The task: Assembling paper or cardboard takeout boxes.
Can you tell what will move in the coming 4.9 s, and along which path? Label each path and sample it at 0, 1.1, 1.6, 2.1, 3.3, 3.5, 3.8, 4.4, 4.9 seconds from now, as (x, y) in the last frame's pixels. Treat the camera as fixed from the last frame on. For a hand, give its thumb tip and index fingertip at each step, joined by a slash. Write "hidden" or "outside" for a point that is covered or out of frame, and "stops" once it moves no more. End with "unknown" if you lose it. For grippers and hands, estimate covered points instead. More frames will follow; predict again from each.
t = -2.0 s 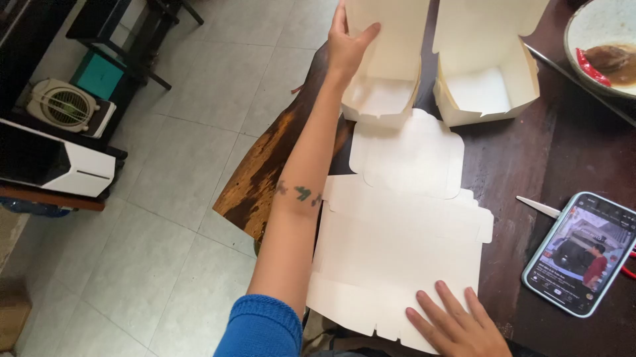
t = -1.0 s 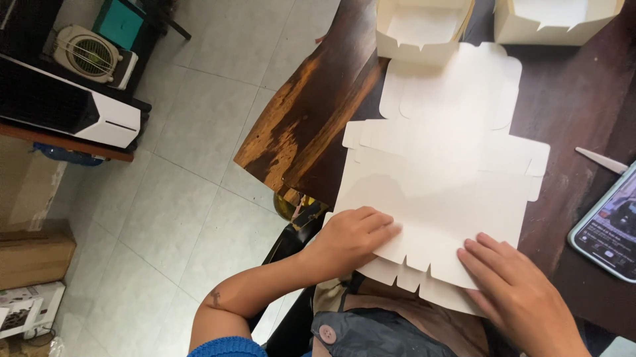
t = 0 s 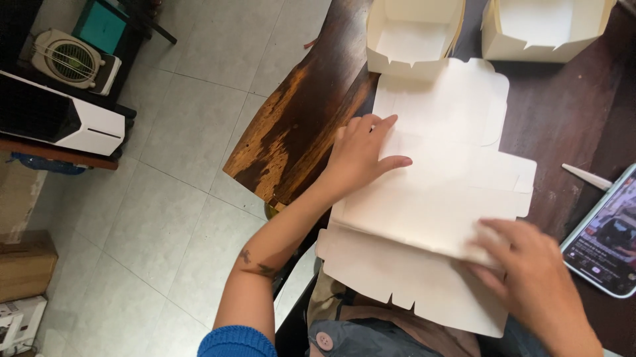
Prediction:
white die-cut cardboard box blank: (435, 178) (482, 150) (456, 196) (448, 188) (463, 195) (465, 197) (464, 198) (463, 191) (465, 197)
left hand: (411, 161)/(390, 117) (381, 198)/(374, 148) (413, 225)/(427, 189) (425, 220)/(419, 176) (354, 262)/(375, 193) (371, 279)/(367, 200) (408, 278)/(417, 227) (415, 212)/(414, 187) (408, 210)/(408, 190)
right hand: (476, 273)/(472, 243) (560, 297)/outside (481, 250)/(547, 185) (488, 247)/(502, 193) (500, 280)/(506, 248) (513, 280)/(538, 250) (505, 285)/(536, 255) (464, 285)/(460, 259) (520, 260)/(516, 230)

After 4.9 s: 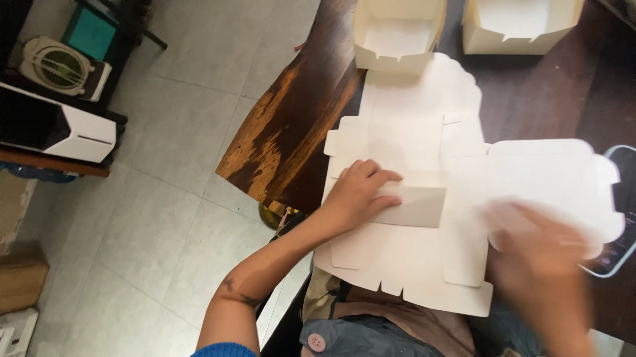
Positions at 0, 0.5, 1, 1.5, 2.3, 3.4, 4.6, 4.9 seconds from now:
white die-cut cardboard box blank: (452, 188) (418, 216) (425, 219) (445, 178) (416, 184) (400, 181) (398, 165) (393, 170)
left hand: (397, 200)/(397, 182) (347, 237)/(340, 230) (352, 215)/(347, 214) (366, 220)/(368, 218) (394, 253)/(422, 225) (429, 205)/(425, 176) (415, 209)/(424, 189) (426, 220)/(421, 178)

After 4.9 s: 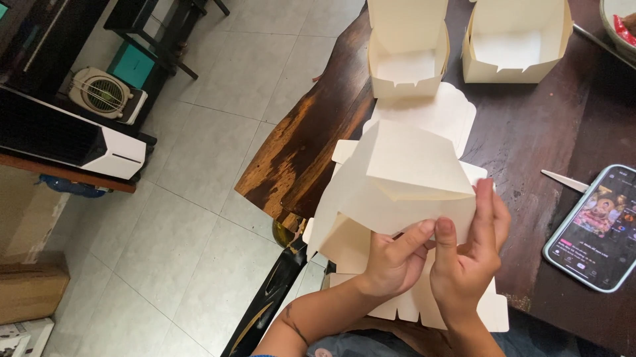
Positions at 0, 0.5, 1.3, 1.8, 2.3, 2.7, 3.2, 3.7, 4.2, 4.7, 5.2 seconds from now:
white die-cut cardboard box blank: (397, 183) (391, 179) (415, 164) (422, 152) (426, 152) (424, 152) (429, 155) (425, 155) (420, 160) (423, 158) (412, 159)
left hand: (428, 231)/(424, 192) (437, 232)/(440, 211) (401, 197)/(402, 187) (399, 198)/(378, 182) (406, 201)/(407, 167) (407, 202)/(406, 168) (422, 223)/(424, 195) (429, 230)/(431, 205) (432, 230)/(436, 208) (434, 222)/(436, 213) (430, 214)/(423, 208)
right hand: (441, 219)/(483, 182) (452, 218)/(472, 189) (463, 235)/(478, 224) (457, 216)/(468, 206) (457, 213)/(459, 204) (460, 216)/(457, 208) (457, 221)/(463, 213) (465, 217)/(472, 209) (463, 219)/(459, 213) (446, 219)/(460, 199) (437, 220)/(483, 207)

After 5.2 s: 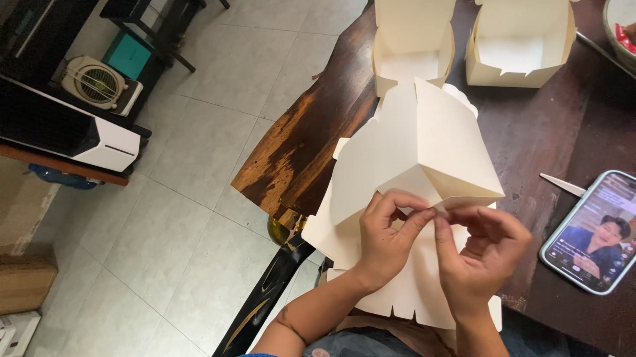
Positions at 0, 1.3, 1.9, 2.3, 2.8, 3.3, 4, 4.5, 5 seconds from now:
white die-cut cardboard box blank: (415, 159) (416, 160) (418, 181) (447, 167) (414, 196) (400, 197) (428, 207) (420, 197) (413, 196)
left hand: (431, 213)/(425, 208) (430, 216)/(421, 212) (398, 261)/(402, 276) (375, 224)/(382, 223) (378, 225)/(363, 196) (381, 221)/(362, 155) (429, 246)/(388, 176) (399, 201)/(370, 166) (389, 188)/(357, 181)
right hand: (438, 220)/(485, 207) (445, 217)/(474, 208) (545, 210)/(526, 166) (478, 230)/(591, 175) (487, 237)/(517, 234) (504, 285)/(535, 261) (458, 301)/(459, 301) (472, 221)/(454, 197) (461, 223)/(450, 213)

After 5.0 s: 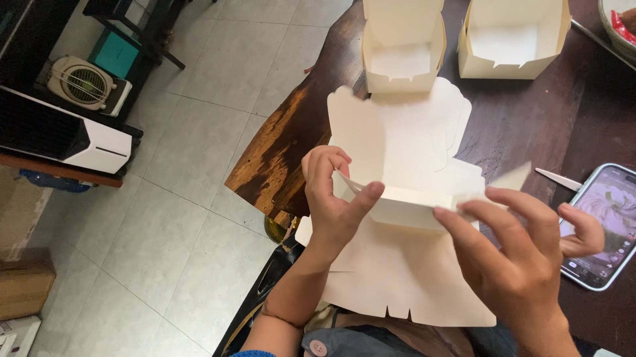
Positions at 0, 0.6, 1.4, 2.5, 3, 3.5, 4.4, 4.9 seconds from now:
white die-cut cardboard box blank: (405, 193) (406, 192) (405, 182) (424, 164) (425, 159) (429, 164) (440, 172) (448, 172)
left hand: (380, 186)/(349, 179) (342, 181)/(350, 156) (429, 213)/(422, 169) (403, 202)/(413, 178) (434, 233)/(431, 198) (425, 234)/(414, 192) (440, 251)/(435, 217) (427, 219)/(424, 168)
right hand: (455, 219)/(444, 209) (468, 208)/(444, 189) (452, 191)/(441, 164) (471, 200)/(471, 177) (447, 192)/(467, 163) (469, 208)/(445, 181) (457, 195)/(482, 141) (450, 226)/(453, 190)

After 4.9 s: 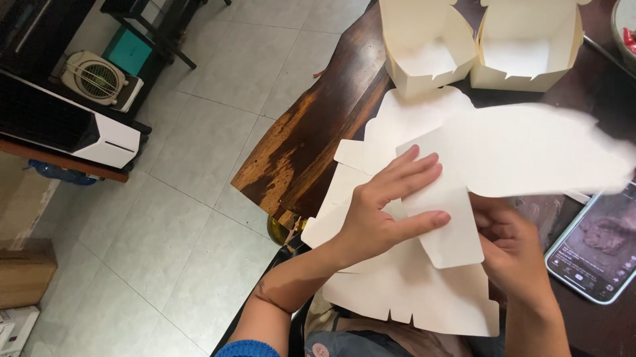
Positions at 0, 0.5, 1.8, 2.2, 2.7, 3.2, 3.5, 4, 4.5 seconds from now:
white die-cut cardboard box blank: (462, 178) (452, 180) (453, 160) (447, 152) (439, 166) (443, 165) (442, 159) (441, 169) (442, 169)
left hand: (442, 224)/(441, 174) (441, 205)/(425, 155) (426, 218)/(408, 217) (425, 217)/(420, 215) (415, 213)/(407, 211) (418, 215)/(419, 208) (421, 213)/(419, 208) (409, 206)/(398, 204) (413, 210)/(404, 208)
right hand: (460, 234)/(464, 198) (466, 227)/(486, 201) (443, 205)/(459, 198) (446, 206)/(464, 201) (448, 206)/(462, 196) (447, 205)/(463, 192) (440, 212)/(457, 196) (434, 214)/(441, 196) (439, 218)/(449, 195)

